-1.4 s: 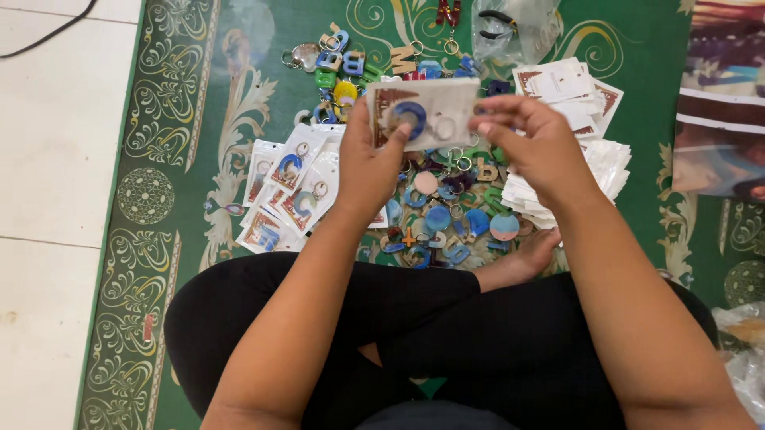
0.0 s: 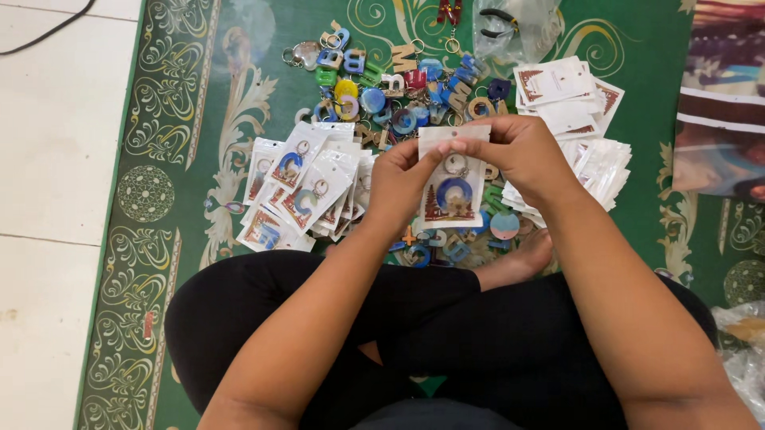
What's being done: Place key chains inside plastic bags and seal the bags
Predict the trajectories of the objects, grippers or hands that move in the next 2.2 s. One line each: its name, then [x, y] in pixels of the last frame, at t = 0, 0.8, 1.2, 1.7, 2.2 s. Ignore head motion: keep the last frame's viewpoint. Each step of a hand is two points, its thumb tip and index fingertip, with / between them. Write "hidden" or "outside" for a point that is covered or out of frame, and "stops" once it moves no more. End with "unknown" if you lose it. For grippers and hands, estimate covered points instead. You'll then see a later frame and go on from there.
plastic bag with blue letter keychain: [453, 177] [447, 166] [444, 164] [444, 163] [424, 149]
left hand: [447, 146]/[443, 144] [429, 131]/[435, 131] [426, 127]/[425, 127] [422, 128]/[421, 128] [398, 117]/[401, 117]
right hand: [449, 147]/[454, 133] [466, 133]/[472, 121] [476, 131]/[483, 119] [476, 127]/[507, 115] [484, 123]/[527, 112]

